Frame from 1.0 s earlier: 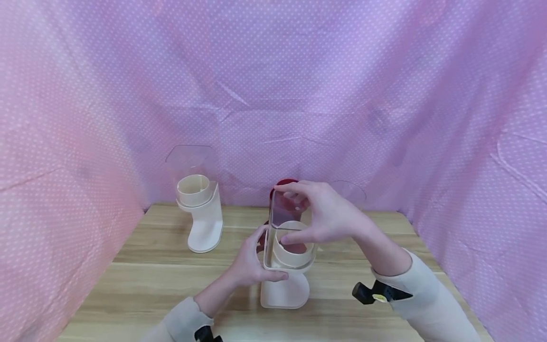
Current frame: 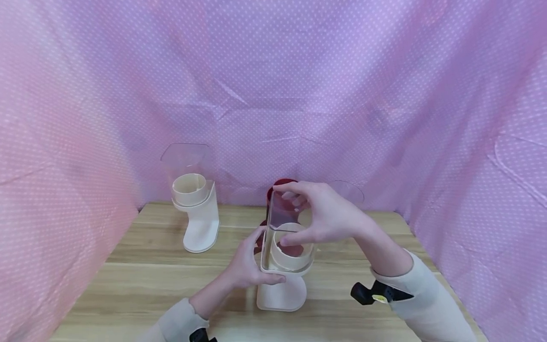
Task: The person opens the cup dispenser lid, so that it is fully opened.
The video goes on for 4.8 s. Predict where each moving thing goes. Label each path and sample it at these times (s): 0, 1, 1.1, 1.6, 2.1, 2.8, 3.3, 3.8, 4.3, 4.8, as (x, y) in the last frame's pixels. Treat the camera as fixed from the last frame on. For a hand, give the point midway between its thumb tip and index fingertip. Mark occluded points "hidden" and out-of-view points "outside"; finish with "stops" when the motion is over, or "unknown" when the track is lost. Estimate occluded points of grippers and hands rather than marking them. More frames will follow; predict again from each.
cream cup dispenser base: (285, 268) (284, 269) (283, 269) (280, 271) (277, 274) (267, 273) (262, 268) (259, 266) stops
clear plastic dispenser lid: (293, 226) (297, 206) (303, 201) (382, 167) (403, 174) (403, 187) (394, 201) (385, 211) (375, 226) (371, 232)
left hand: (280, 257) (278, 258) (277, 258) (275, 246) (284, 252) (273, 248) (268, 242) (263, 238) stops
right hand: (276, 216) (289, 186) (300, 175) (382, 146) (412, 145) (416, 159) (404, 175) (392, 188) (379, 201) (372, 208)

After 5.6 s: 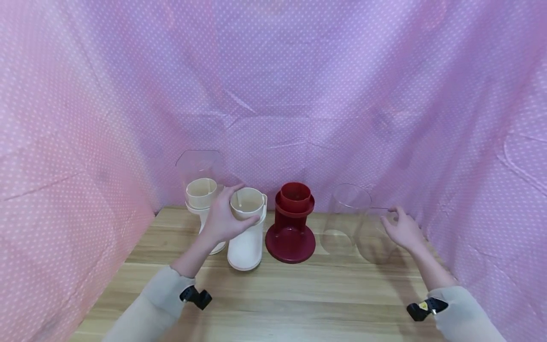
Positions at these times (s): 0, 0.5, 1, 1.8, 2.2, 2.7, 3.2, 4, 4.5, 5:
cream cup dispenser base: (247, 229) (248, 220) (250, 218) stops
cream cup dispenser base: (205, 214) (205, 214) (205, 214) (205, 214) (205, 214) (205, 214) (205, 214) (213, 216) (210, 230) (262, 237)
clear plastic dispenser lid: (201, 178) (201, 178) (201, 178) (201, 178) (201, 178) (201, 178) (201, 178) (201, 177) (200, 181) (257, 184)
left hand: (249, 202) (248, 194) (247, 191) (248, 185) (220, 174) (171, 177) (172, 179) (180, 173) (181, 181) (236, 194)
right hand: (387, 215) (387, 215) (386, 215) (394, 196) (348, 172) (266, 173) (215, 184) (202, 185) (216, 191) (276, 196)

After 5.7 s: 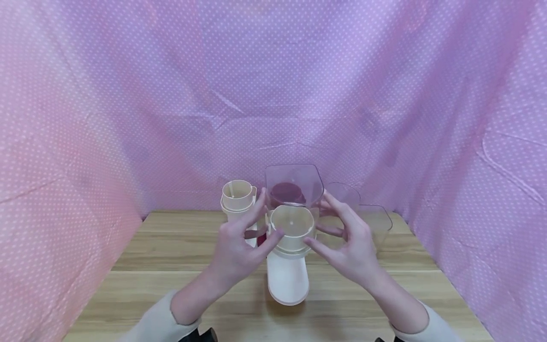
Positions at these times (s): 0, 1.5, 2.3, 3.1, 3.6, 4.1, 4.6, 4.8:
cream cup dispenser base: (289, 256) (284, 264) stops
clear plastic dispenser lid: (293, 204) (290, 218) (290, 224) stops
left hand: (271, 212) (271, 225) (265, 226) (270, 236) (272, 237) (272, 242) stops
right hand: (314, 219) (308, 232) (312, 229) (310, 213) (312, 221) (308, 217) (310, 221) (305, 220)

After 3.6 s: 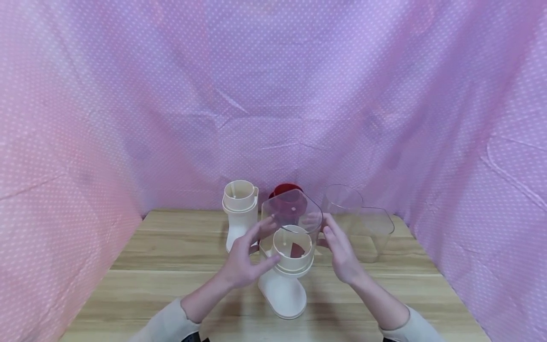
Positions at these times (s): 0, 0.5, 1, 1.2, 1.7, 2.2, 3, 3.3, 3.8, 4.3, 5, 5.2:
left hand: (275, 240) (275, 245) (275, 246) (275, 248) (274, 246) (274, 245) (276, 252) stops
right hand: (316, 224) (312, 219) (314, 224) (309, 222) (315, 224) (308, 221) (264, 200) (265, 202) (264, 219) (265, 215) (274, 212) (274, 214)

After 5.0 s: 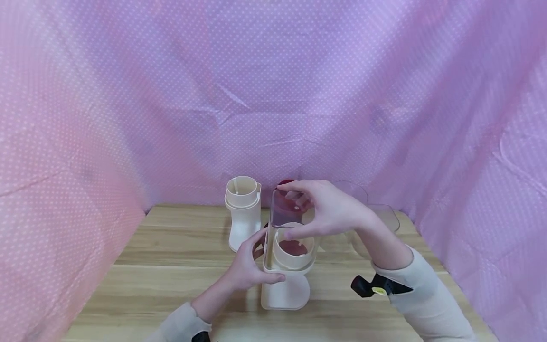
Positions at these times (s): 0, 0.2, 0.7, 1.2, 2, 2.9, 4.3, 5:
cream cup dispenser base: (288, 268) (288, 267) (289, 268) (289, 270) (289, 269) (286, 272) (276, 277) (270, 280)
clear plastic dispenser lid: (296, 226) (296, 226) (297, 227) (297, 227) (298, 227) (337, 193) (382, 195) (397, 197)
right hand: (279, 213) (279, 215) (276, 221) (278, 216) (279, 220) (342, 160) (386, 167) (408, 165)

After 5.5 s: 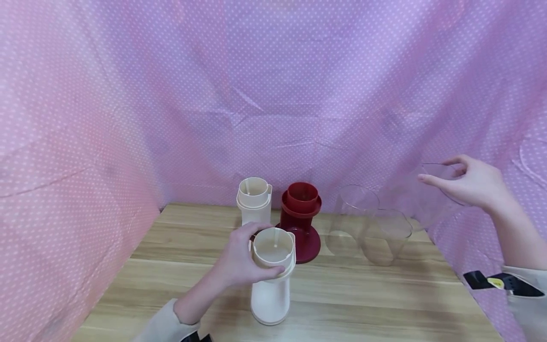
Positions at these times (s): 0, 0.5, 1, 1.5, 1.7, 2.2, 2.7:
cream cup dispenser base: (273, 276) (243, 257) (212, 227) (210, 219) (212, 219) (215, 217) (216, 215)
clear plastic dispenser lid: (429, 199) (442, 202) (449, 208) (444, 217) (441, 221) (430, 229) (423, 236)
left hand: (277, 251) (244, 233) (207, 203) (202, 193) (203, 191) (206, 189) (208, 190)
right hand: (439, 168) (454, 174) (464, 181) (456, 190) (451, 196) (437, 204) (427, 211)

